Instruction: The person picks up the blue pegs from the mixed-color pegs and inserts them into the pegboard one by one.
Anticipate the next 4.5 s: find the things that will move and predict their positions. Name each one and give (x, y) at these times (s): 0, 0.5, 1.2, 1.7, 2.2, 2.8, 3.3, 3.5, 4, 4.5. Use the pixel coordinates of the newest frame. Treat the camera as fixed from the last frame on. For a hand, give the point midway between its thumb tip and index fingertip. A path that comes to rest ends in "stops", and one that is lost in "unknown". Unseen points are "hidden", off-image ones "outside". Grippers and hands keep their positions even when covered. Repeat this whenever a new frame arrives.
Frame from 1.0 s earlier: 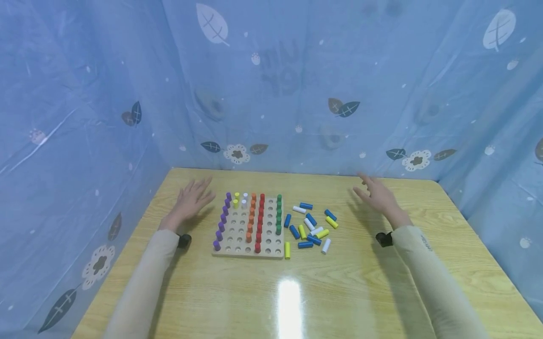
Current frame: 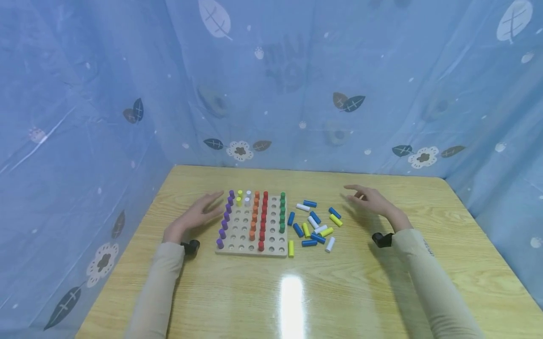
blue cylindrical peg: (335, 213) (335, 213) (335, 213) (333, 214) (331, 211) (335, 207) (337, 205) (338, 205) (339, 204) (335, 197)
left hand: (222, 201) (224, 207) (224, 211) stops
right hand: (350, 193) (345, 198) (338, 207) (335, 209) (333, 212) (336, 210) (338, 206) (340, 204) (341, 204) (336, 196)

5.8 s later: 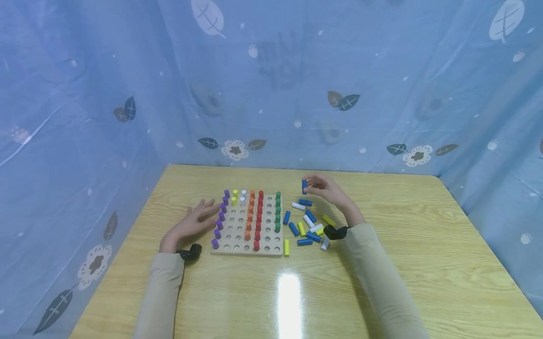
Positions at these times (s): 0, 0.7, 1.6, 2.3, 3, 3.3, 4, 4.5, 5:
blue cylindrical peg: (305, 186) (293, 186) (278, 189) (271, 191) (270, 194) stops
right hand: (305, 185) (293, 183) (278, 187) (271, 189) (270, 192) (269, 193) (270, 193) (272, 192) (278, 189)

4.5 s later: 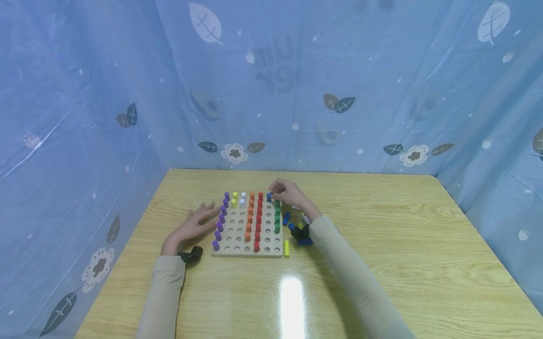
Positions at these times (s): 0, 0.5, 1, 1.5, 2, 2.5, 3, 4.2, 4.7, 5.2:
blue cylindrical peg: (304, 204) (304, 204) (304, 204) (304, 204) (304, 204) (304, 204) (303, 203) (301, 198) (300, 194) (297, 192)
right hand: (272, 193) (277, 190) (285, 189) (292, 190) (300, 193) (302, 198) (304, 202) (304, 199) (302, 194) (299, 192)

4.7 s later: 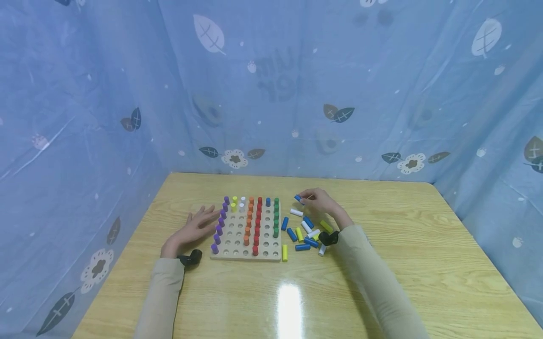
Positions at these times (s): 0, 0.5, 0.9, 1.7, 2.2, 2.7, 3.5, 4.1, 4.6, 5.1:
blue cylindrical peg: (299, 199) (296, 197) (294, 196) (285, 195) (279, 197) (275, 198) (270, 202) (270, 207) stops
right hand: (301, 199) (298, 197) (293, 194) (285, 195) (279, 196) (275, 197) (271, 201) (269, 205) stops

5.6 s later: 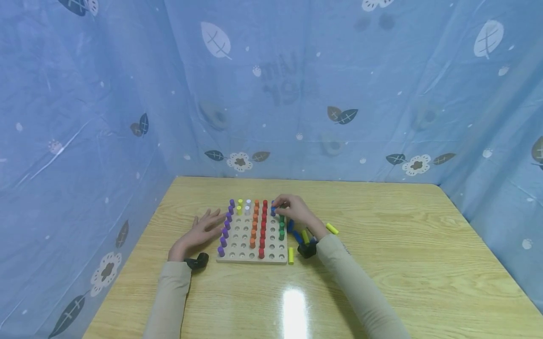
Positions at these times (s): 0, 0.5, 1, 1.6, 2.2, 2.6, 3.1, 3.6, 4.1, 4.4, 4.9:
right hand: (275, 210) (283, 205) (292, 205) (301, 207) (312, 208) (315, 210) (317, 216) (316, 221) stops

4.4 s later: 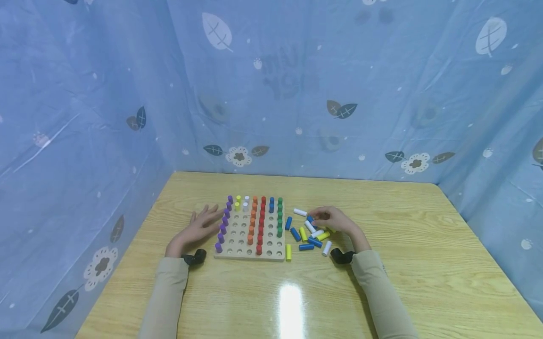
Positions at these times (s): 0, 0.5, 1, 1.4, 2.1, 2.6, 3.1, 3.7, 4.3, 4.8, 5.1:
blue cylindrical peg: (311, 218) (313, 216) (315, 212) (313, 208) (305, 204) (296, 201) (290, 203) (288, 201) (280, 202) (276, 203) (274, 205)
right hand: (313, 220) (315, 218) (316, 214) (314, 210) (305, 205) (296, 202) (290, 203) (288, 202) (280, 202) (276, 204) (274, 205)

